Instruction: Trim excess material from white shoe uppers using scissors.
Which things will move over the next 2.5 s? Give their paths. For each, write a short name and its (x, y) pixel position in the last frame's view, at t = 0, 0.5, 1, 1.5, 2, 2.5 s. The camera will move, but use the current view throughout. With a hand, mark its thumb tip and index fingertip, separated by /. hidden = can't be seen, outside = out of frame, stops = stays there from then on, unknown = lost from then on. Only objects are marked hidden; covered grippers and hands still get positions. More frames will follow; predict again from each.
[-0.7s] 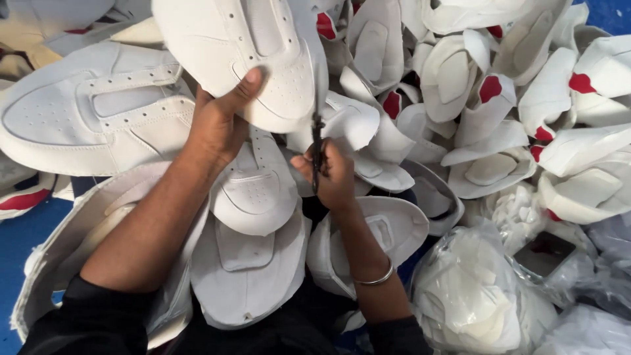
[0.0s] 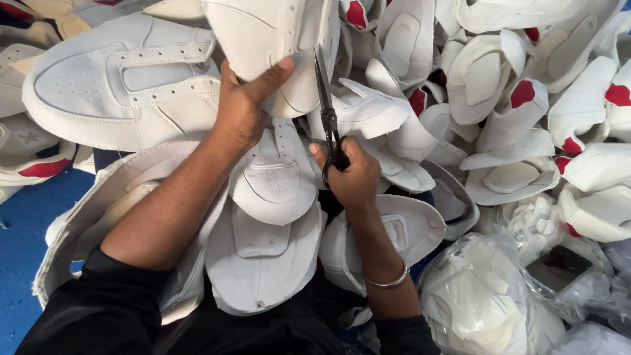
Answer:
white shoe upper: (276, 41) (276, 49) (274, 49) (273, 51) (273, 58) (274, 61)
left hand: (291, 66)/(290, 47) (281, 68)/(279, 43) (272, 68)/(266, 37) (266, 64)/(258, 38) (266, 64)/(272, 46) (268, 65)/(269, 41)

